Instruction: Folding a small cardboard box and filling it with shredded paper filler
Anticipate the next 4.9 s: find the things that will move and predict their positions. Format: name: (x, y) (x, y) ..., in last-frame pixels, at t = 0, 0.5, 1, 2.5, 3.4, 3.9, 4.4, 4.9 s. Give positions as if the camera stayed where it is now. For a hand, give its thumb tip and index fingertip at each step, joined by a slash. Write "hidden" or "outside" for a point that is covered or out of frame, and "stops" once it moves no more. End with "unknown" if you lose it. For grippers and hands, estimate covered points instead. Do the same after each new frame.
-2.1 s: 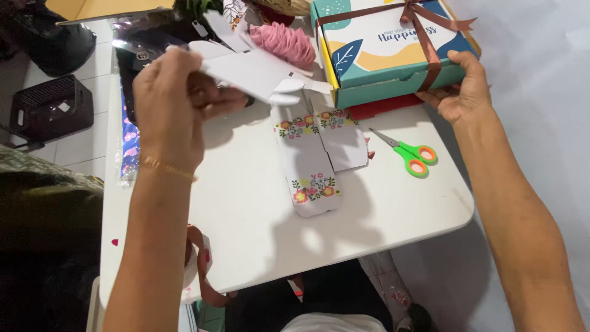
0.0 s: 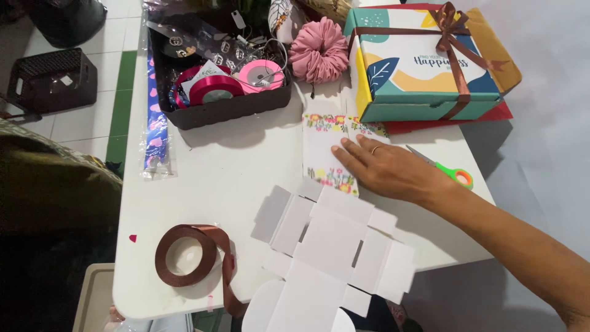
flat floral-print box blank: (336, 152) (385, 49) hidden hidden hidden hidden hidden hidden
right hand: (361, 165)/(337, 148) (436, 88)/(456, 103) unknown

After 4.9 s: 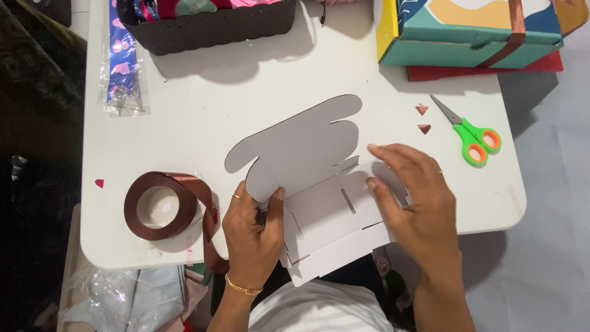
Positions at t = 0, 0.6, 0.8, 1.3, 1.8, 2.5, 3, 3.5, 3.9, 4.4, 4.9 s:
small white-lined cardboard mailer box: (317, 196) (315, 194) (319, 198) (326, 223) (324, 223) (328, 212) (336, 194) (338, 192) (338, 192) (330, 183) (329, 180)
left hand: (277, 193)/(277, 182) (277, 190)/(275, 180) (281, 192)/(278, 187) (296, 259)/(269, 213) (286, 247)/(288, 216) (297, 221)/(292, 214) (299, 204)/(290, 178) (301, 203)/(299, 180) (298, 200)/(304, 173) (310, 261)/(277, 202) (291, 246)/(292, 233)
right hand: (372, 178)/(372, 148) (346, 185)/(350, 186) (349, 188)/(353, 184) (350, 194)/(359, 206) (350, 195)/(363, 209) (357, 192)/(369, 204) (402, 215)/(413, 199) (393, 229)/(395, 226) (376, 209)/(394, 180) (374, 206)/(377, 184) (370, 212)/(371, 143)

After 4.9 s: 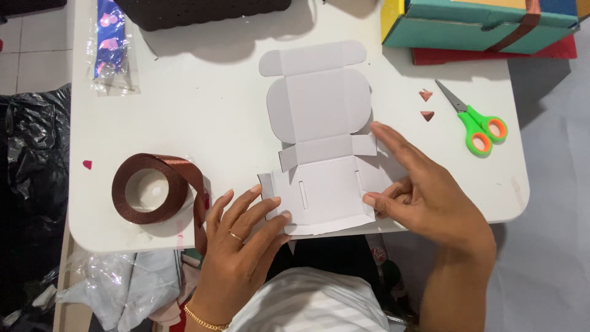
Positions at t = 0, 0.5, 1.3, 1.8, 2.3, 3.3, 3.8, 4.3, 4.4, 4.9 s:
small white-lined cardboard mailer box: (326, 166) (329, 166) (334, 167) (335, 168) (335, 172) (341, 173) (339, 174) (336, 173) (336, 173) (338, 180)
left hand: (284, 233)/(286, 220) (282, 214)/(290, 209) (299, 206)/(286, 178) (308, 216)/(298, 180) (303, 214)/(305, 180) (301, 216)/(309, 176) (299, 217)/(309, 176) (304, 214)/(309, 176) (305, 215)/(310, 177) (320, 222)/(313, 183)
right hand: (368, 200)/(372, 129) (369, 200)/(360, 156) (369, 198)/(360, 171) (372, 198)/(368, 166) (371, 200)/(365, 170) (427, 184)/(428, 163) (400, 190)/(405, 175) (374, 179)/(375, 172) (366, 177)/(375, 171) (370, 177)/(387, 184)

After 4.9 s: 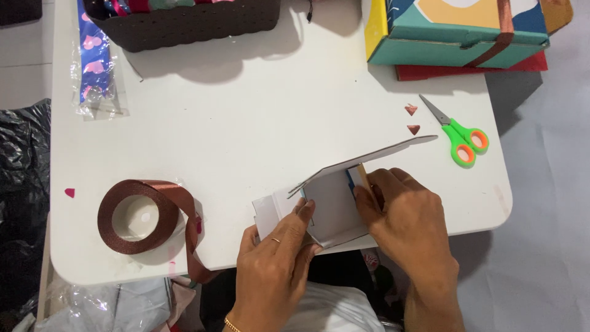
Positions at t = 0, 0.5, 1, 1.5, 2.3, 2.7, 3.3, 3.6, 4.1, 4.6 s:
small white-lined cardboard mailer box: (332, 198) (332, 202) (334, 199) (333, 199) (342, 181) (344, 190) (356, 181) (356, 181) (357, 182) (369, 191)
left hand: (316, 242)/(308, 204) (318, 243)/(308, 207) (317, 244)/(310, 206) (319, 245)/(312, 208) (323, 231)/(294, 205) (298, 209)/(298, 199) (298, 193)/(302, 185) (297, 193)/(305, 189) (301, 189)/(306, 186) (307, 198)/(294, 167)
right hand: (363, 193)/(379, 200) (365, 188)/(375, 193) (369, 202)/(377, 194) (365, 183)/(380, 191) (381, 233)/(391, 229) (350, 190)/(327, 202) (341, 163)/(341, 178) (348, 165)/(339, 178) (337, 149)/(328, 160) (365, 161)/(345, 168)

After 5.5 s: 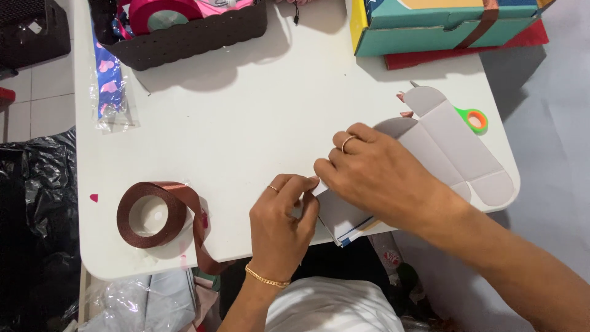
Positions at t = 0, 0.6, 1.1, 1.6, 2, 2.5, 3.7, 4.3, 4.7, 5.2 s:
small white-lined cardboard mailer box: (373, 189) (380, 196) (381, 198) (379, 195) (379, 194) (334, 171) (333, 164) (325, 164) stops
left hand: (309, 197)/(316, 185) (320, 203)/(326, 196) (332, 198)/(331, 197) (328, 190)/(323, 195) (328, 195)/(321, 193) (312, 189)/(287, 195) (281, 213)/(307, 182) (308, 211)/(314, 219) (301, 218)/(313, 201) (293, 234)/(295, 226)
right hand: (337, 164)/(340, 174) (389, 191)/(372, 197) (360, 174)/(359, 193) (351, 175)/(355, 189) (342, 177)/(345, 182) (388, 192)/(389, 178) (366, 180)/(372, 151) (363, 205)/(355, 202) (362, 212)/(354, 205) (412, 202)/(397, 180)

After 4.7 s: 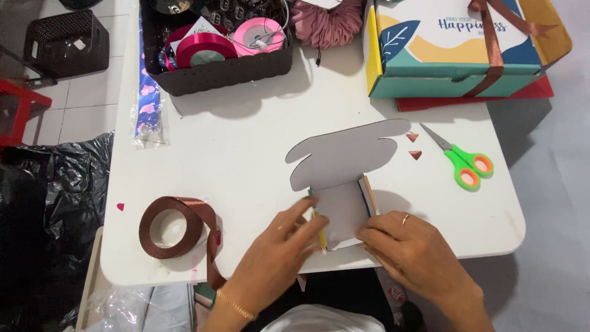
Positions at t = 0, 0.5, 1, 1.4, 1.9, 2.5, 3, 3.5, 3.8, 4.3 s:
clear bag of shredded brown paper: hidden hidden hidden outside outside outside (266, 228) (287, 257) (295, 288) (314, 299)
left hand: (309, 243)/(322, 228) (301, 258)/(304, 250) (299, 254)/(302, 249) (300, 245)/(305, 244) (310, 247)/(304, 258) (299, 253)/(305, 246) (200, 250)/(257, 224) (284, 295)/(281, 245) (285, 326)/(284, 272) outside/(296, 291)
right hand: (368, 243)/(361, 235) (415, 238)/(402, 216) outside outside outside outside outside/(275, 285) (368, 314)/(354, 298) (358, 305)/(376, 255) (358, 259)/(364, 250)

